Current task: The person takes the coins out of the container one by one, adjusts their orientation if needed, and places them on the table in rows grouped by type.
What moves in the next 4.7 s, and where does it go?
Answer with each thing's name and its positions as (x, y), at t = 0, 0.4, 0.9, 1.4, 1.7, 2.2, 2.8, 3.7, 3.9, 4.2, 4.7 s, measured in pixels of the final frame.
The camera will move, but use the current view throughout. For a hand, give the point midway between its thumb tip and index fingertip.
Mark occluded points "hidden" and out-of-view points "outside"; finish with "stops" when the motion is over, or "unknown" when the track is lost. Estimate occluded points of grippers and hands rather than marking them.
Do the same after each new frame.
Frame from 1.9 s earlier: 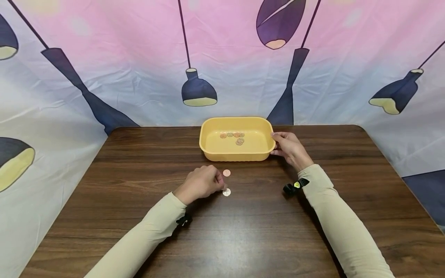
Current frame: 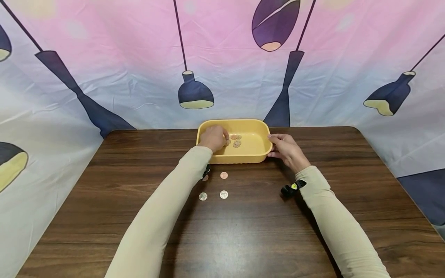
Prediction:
silver coin: (227, 142) (228, 143) (227, 135) (232, 141) (237, 152) (240, 169) (244, 188) (246, 193) stops
left hand: (223, 142) (223, 144) (224, 139) (223, 140) (228, 150) (231, 168) (235, 186) (235, 192) (233, 191) (237, 188) (220, 146)

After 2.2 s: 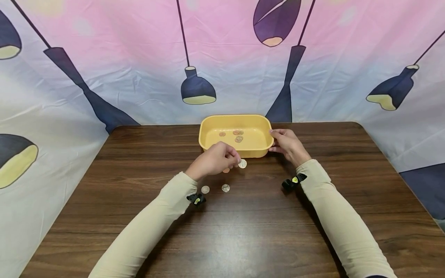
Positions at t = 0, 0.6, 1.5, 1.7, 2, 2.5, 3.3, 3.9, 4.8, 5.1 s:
silver coin: (242, 164) (245, 182) (248, 187) stops
left hand: (233, 163) (237, 181) (236, 186) (235, 185) (238, 182) (222, 141) (216, 134) stops

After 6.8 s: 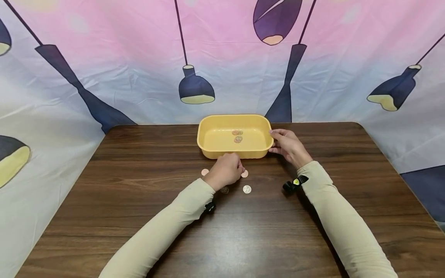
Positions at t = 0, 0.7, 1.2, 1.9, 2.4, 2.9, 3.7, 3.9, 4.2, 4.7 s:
left hand: (233, 172) (235, 169) (233, 166) (197, 126) (194, 134) stops
right hand: (264, 132) (264, 132) (264, 132) (264, 132) (264, 132) (264, 133) (244, 129) (238, 134) (235, 142) (234, 139)

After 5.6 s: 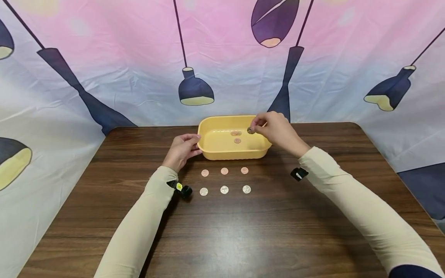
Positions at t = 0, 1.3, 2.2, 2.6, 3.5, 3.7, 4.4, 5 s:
silver coin: (251, 130) (266, 187) (271, 188) stops
right hand: (247, 130) (263, 185) (266, 186) (265, 175) (239, 135) (236, 136) (231, 142) (232, 143)

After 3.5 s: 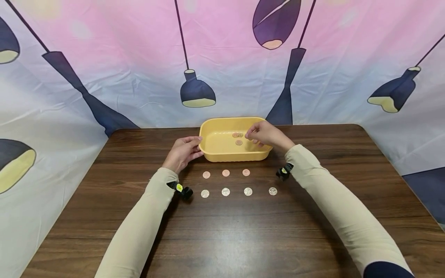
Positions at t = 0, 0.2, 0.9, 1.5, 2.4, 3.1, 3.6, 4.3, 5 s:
copper coin: (238, 143) (238, 143) (239, 143) (239, 144) (236, 139) (260, 155) (269, 169) stops
right hand: (241, 137) (238, 138) (233, 144) (234, 144) (231, 140) (256, 155) (265, 169) stops

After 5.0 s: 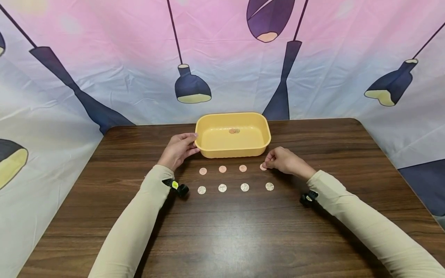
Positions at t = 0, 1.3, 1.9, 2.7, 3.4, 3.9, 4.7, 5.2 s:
copper coin: (232, 131) (232, 131) (232, 131) (232, 131) (233, 134) (245, 128) (281, 144) (283, 163)
right hand: (261, 167) (240, 125) (232, 127) (225, 133) (227, 134) (236, 132) (276, 143) (280, 161)

